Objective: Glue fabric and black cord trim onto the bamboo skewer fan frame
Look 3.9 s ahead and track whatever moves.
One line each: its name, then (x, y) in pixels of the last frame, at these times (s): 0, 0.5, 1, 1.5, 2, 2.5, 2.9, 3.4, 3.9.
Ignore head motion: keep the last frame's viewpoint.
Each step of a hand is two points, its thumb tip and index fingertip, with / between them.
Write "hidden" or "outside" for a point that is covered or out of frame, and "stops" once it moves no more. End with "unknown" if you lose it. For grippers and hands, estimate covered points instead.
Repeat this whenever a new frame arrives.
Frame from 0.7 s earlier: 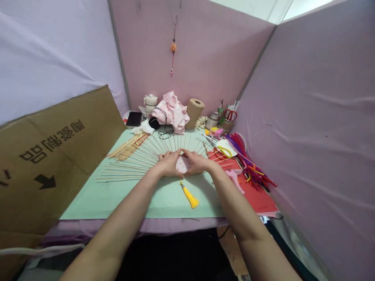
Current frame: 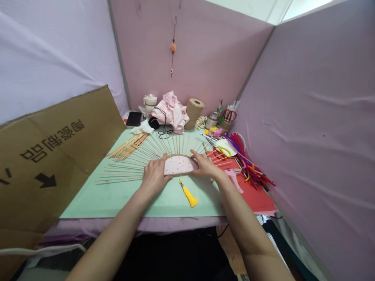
left hand: (171, 175)/(166, 154) (166, 174)/(161, 157) (168, 176)/(169, 174) (192, 179)/(197, 178) (198, 177)/(201, 181) (200, 177)/(202, 175) (195, 173)/(197, 179) (207, 176)/(203, 189) (267, 249)/(262, 245)
right hand: (191, 173)/(189, 150) (192, 172)/(194, 150) (210, 165)/(209, 158) (206, 177)/(206, 172) (208, 180)/(209, 174) (208, 181)/(207, 176) (209, 185)/(206, 177) (224, 188)/(219, 179) (283, 224)/(276, 214)

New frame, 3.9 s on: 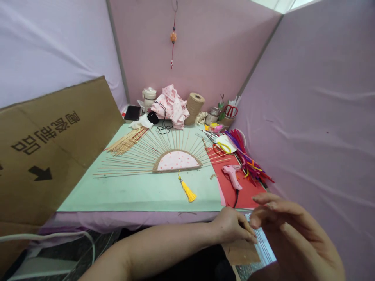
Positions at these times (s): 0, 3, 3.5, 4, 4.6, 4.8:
black cord: (164, 123) (164, 123) (163, 118) (162, 114) (153, 84) (152, 79)
left hand: (263, 243)/(258, 240) (174, 125)/(175, 125) unknown
right hand: (282, 220)/(275, 210) (191, 167)/(191, 168) (180, 151)/(177, 151) (181, 155)/(178, 156) (180, 152)/(178, 155) (180, 148)/(178, 151)

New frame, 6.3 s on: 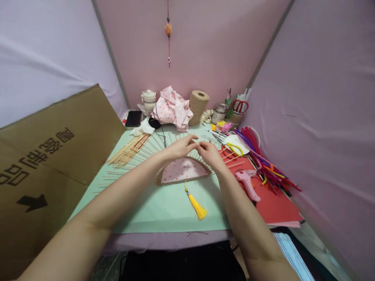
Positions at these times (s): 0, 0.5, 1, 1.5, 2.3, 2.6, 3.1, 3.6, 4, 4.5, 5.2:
black cord: (166, 142) (199, 154) (199, 155) (200, 155) (203, 158) (204, 159) (205, 157) (205, 154) (201, 156) (200, 170) (170, 145)
left hand: (196, 144)/(196, 140) (194, 153)/(194, 155) (192, 154)/(193, 157) (189, 154)/(192, 160) (190, 155)/(193, 160) (190, 155)/(193, 159) (194, 151)/(195, 155) (192, 152)/(194, 151) (173, 139)/(174, 141) unknown
right hand: (195, 146)/(193, 151) (205, 158)/(203, 160) (207, 163)/(203, 165) (208, 165)/(203, 168) (214, 171)/(209, 172) (215, 172)/(211, 175) (216, 175)/(212, 178) (223, 170)/(221, 172) (232, 176)/(233, 177) (266, 223)/(267, 225) (190, 139)/(189, 143)

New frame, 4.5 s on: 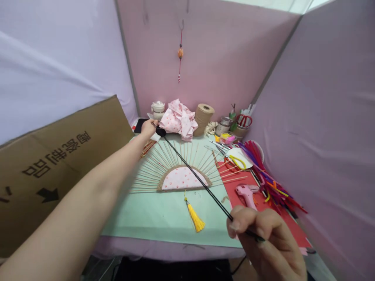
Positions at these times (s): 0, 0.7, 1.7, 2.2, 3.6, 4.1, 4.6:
black cord: (198, 178) (175, 153) (159, 131) (151, 132) (161, 104) (150, 106) (173, 132)
crumpled pink dotted fabric: (179, 119) (179, 119) (178, 119) (186, 105) (180, 114) stops
right hand: (259, 236)/(260, 238) (193, 148)/(192, 152) (180, 110)/(181, 108) (183, 109)/(183, 110) unknown

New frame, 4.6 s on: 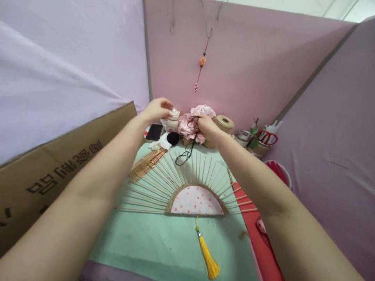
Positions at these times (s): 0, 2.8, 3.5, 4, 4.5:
black cord: (189, 146) (245, 272) (264, 179) (216, 231) (227, 246)
left hand: (173, 116)/(172, 109) (149, 179)/(180, 166) (92, 183)/(74, 194) (182, 246)/(184, 271) outside
right hand: (192, 120)/(193, 119) (252, 179)/(243, 189) unknown

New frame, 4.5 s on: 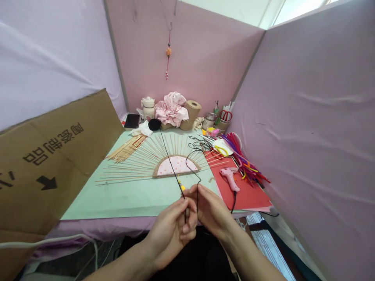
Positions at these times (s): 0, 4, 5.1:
black cord: (192, 170) (169, 181) (169, 184)
left hand: (188, 199)/(194, 208) (154, 122)/(154, 119) (147, 125)/(147, 122)
right hand: (199, 184)/(193, 192) (189, 153)/(189, 149) unknown

